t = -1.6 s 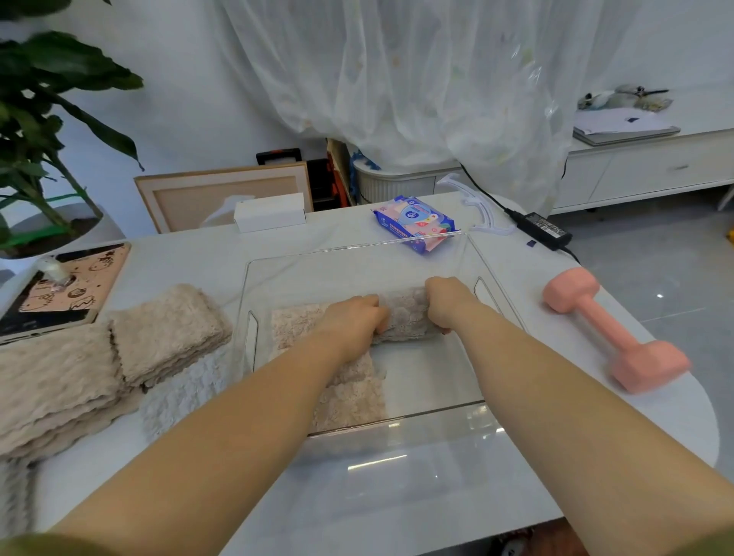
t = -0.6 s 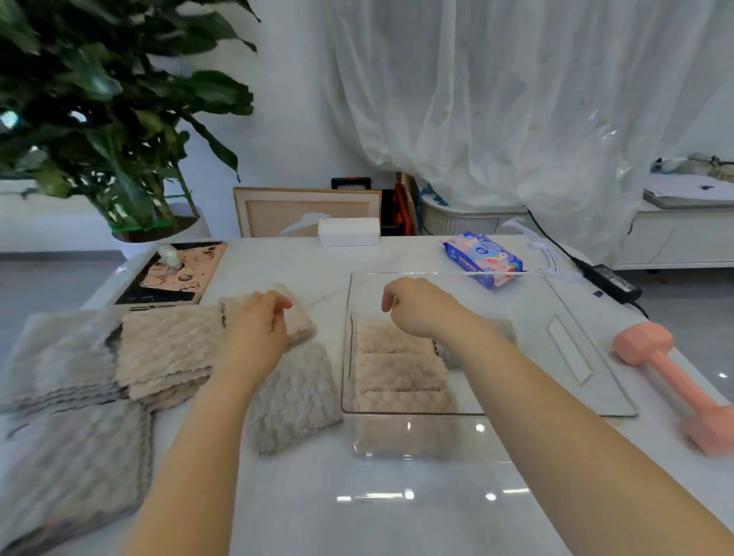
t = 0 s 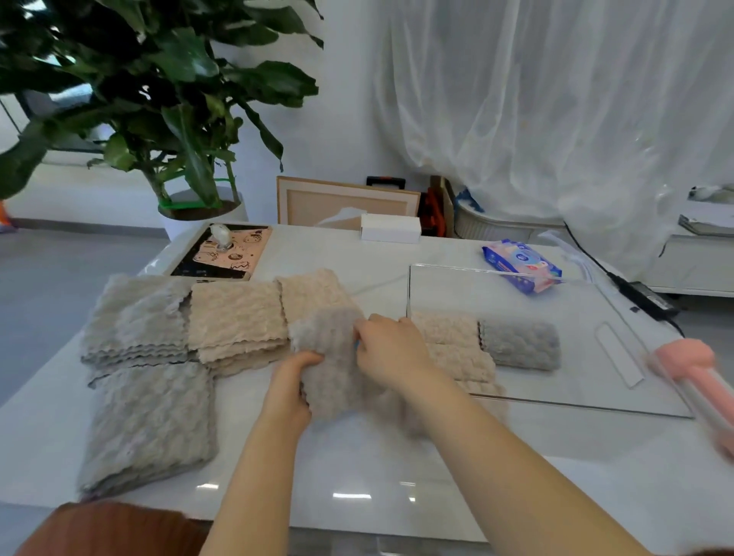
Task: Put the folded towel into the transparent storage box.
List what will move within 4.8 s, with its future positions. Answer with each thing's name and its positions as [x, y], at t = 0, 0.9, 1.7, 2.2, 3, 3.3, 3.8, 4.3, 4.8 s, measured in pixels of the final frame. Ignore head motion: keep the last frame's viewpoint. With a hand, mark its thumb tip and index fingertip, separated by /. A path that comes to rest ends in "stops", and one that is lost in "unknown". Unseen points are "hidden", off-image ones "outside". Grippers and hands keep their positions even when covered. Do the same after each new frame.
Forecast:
gray folded towel: [330, 361] [457, 319] [554, 339] [535, 380] [530, 368] stops
gray folded towel: [149, 424] [149, 424] [149, 424] [149, 424] [149, 424] [149, 424] [149, 424] [219, 392] [291, 368]
left hand: [324, 356]/[332, 347] [463, 303]/[462, 292] [509, 332]/[522, 308] [502, 365]/[512, 375] [496, 364]/[502, 359] [479, 330]/[467, 336] [214, 368]/[213, 361] [155, 424]/[142, 414] [219, 356]/[224, 342]
right hand: [363, 338]/[361, 335] [468, 303]/[466, 279] [602, 325]/[577, 332] [564, 380]/[554, 379] [568, 370]/[556, 370] [536, 328]/[525, 333] [343, 334]/[320, 343] [197, 439]/[216, 414] [276, 379]/[284, 354]

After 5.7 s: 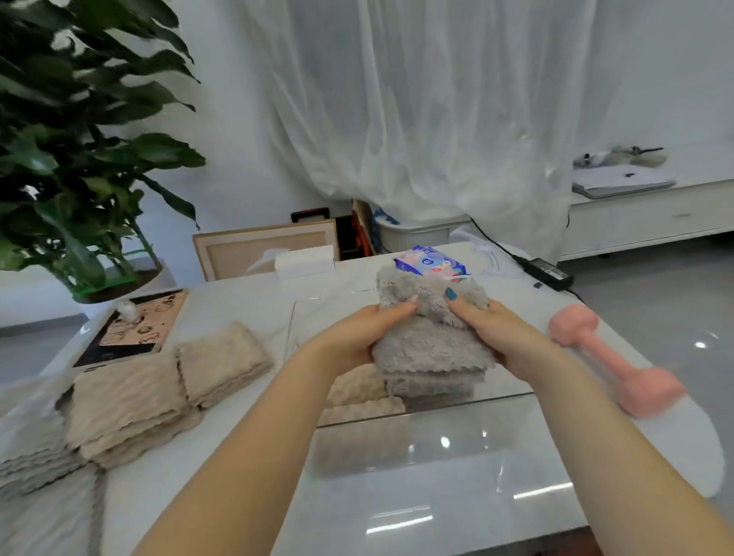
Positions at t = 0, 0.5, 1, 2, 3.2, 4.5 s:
gray folded towel: [432, 327] [438, 341] [442, 406] [437, 411] stops
gray folded towel: [52, 516] [52, 516] [52, 516] [52, 516] [126, 504] [430, 332]
left hand: [425, 308]/[425, 311] [420, 336]/[431, 327] [427, 398]/[437, 416] [385, 368]/[375, 359] [54, 541]/[60, 510] [393, 325]/[403, 325]
right hand: [439, 296]/[437, 299] [505, 344]/[475, 338] [481, 404]/[483, 410] [445, 371]/[446, 371] [72, 509]/[80, 424] [459, 321]/[450, 328]

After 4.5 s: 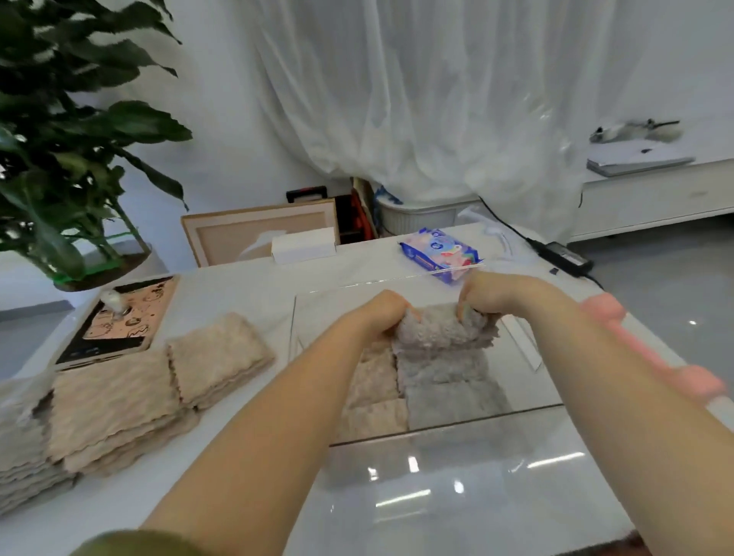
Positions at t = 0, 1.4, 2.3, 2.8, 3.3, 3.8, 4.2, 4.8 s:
gray folded towel: [444, 327] [421, 331] [421, 331] [421, 331] [421, 331] [421, 331] [423, 320] [425, 302]
gray folded towel: [23, 430] [23, 430] [1, 428] [42, 452] [137, 424] [299, 334] [461, 329] [438, 365]
left hand: [404, 321]/[416, 321] [265, 326]/[274, 311] outside outside [80, 449]/[98, 426] [249, 334]/[251, 307] [408, 322]/[423, 316] [431, 354]/[371, 312]
right hand: [478, 316]/[468, 324] [349, 317]/[353, 318] [59, 478]/[56, 485] outside/[23, 428] [114, 419]/[122, 420] [329, 348]/[308, 320] [511, 312]/[494, 319] [468, 339]/[466, 280]

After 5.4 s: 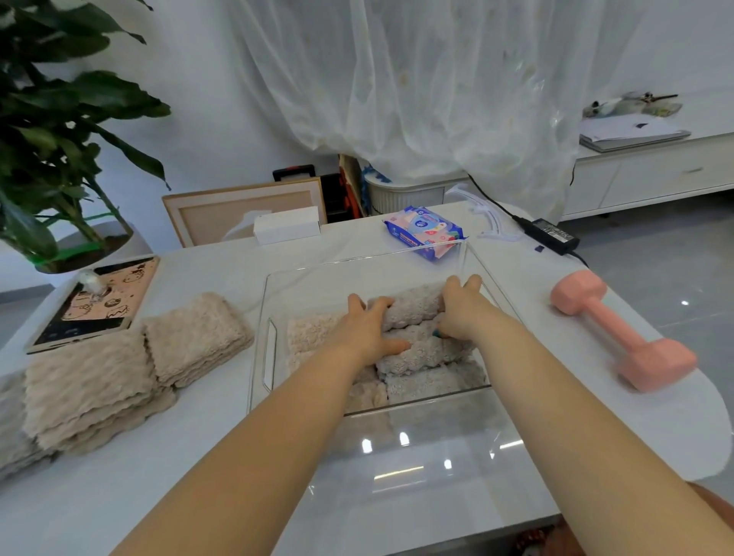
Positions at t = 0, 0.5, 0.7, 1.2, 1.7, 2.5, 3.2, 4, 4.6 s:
gray folded towel: [14, 421] [14, 421] [14, 421] [14, 421] [14, 421] [31, 406] [140, 477] [419, 321] [449, 368]
left hand: [408, 343]/[390, 296] [403, 339]/[408, 302] [404, 336]/[389, 283] [399, 336]/[404, 307] [278, 311]/[295, 289] outside [19, 513]/[24, 472] [344, 356]/[360, 312] [417, 380]/[420, 376]
right hand: [448, 320]/[449, 293] [451, 320]/[429, 282] [454, 320]/[424, 272] [456, 324]/[425, 273] [380, 286]/[371, 271] [96, 484]/[87, 491] [56, 519]/[68, 482] [453, 372]/[428, 320] [466, 369]/[465, 363]

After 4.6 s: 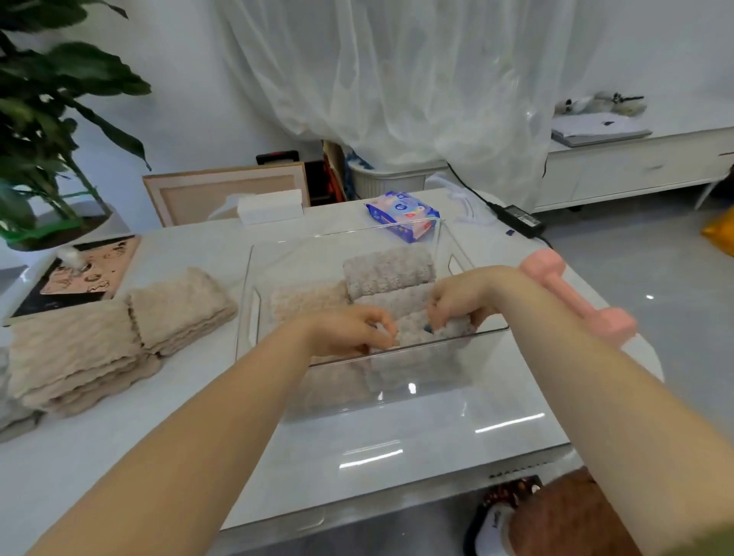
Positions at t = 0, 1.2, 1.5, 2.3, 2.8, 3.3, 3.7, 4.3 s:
gray folded towel: [9, 401] [9, 401] [9, 401] [0, 390] outside [163, 386] [312, 246] [397, 275]
left hand: [391, 341]/[393, 337] [367, 347]/[353, 347] [240, 295]/[256, 279] outside outside [73, 361]/[109, 355] [236, 261]/[248, 234] [387, 279]/[372, 262]
right hand: [435, 330]/[435, 324] [433, 309]/[432, 300] [284, 282]/[290, 282] [56, 394]/[50, 395] outside/[19, 326] [116, 363]/[136, 344] [335, 234]/[327, 215] [413, 267]/[405, 250]

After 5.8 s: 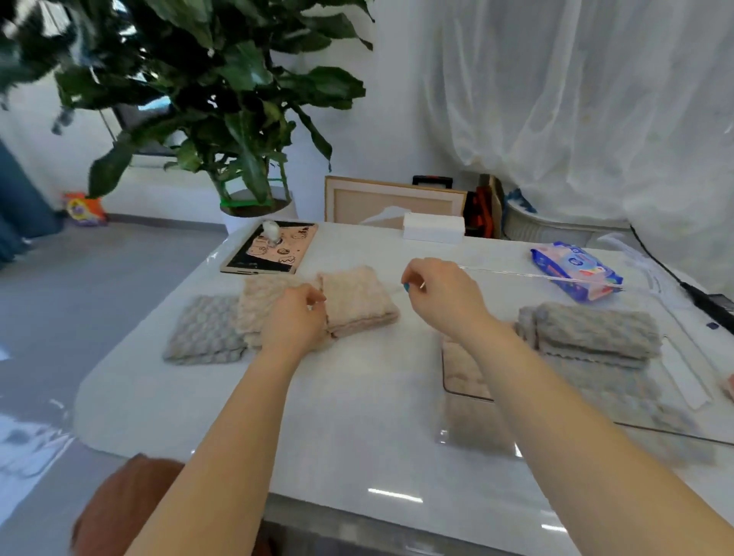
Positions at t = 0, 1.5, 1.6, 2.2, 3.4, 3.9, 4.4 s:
gray folded towel: [204, 328] [291, 359] [316, 356] [550, 323] [606, 370] [594, 367] [594, 367]
left hand: [316, 301]/[324, 298] [248, 317]/[268, 315] [297, 335]/[300, 321] [523, 307]/[520, 278] [589, 367]/[569, 347] [500, 302]/[498, 292] [267, 313]/[272, 302]
right hand: [418, 282]/[404, 282] [298, 327]/[302, 316] [330, 314]/[334, 306] [579, 332]/[573, 295] [630, 364]/[629, 354] [600, 322]/[592, 322] [359, 293]/[360, 300]

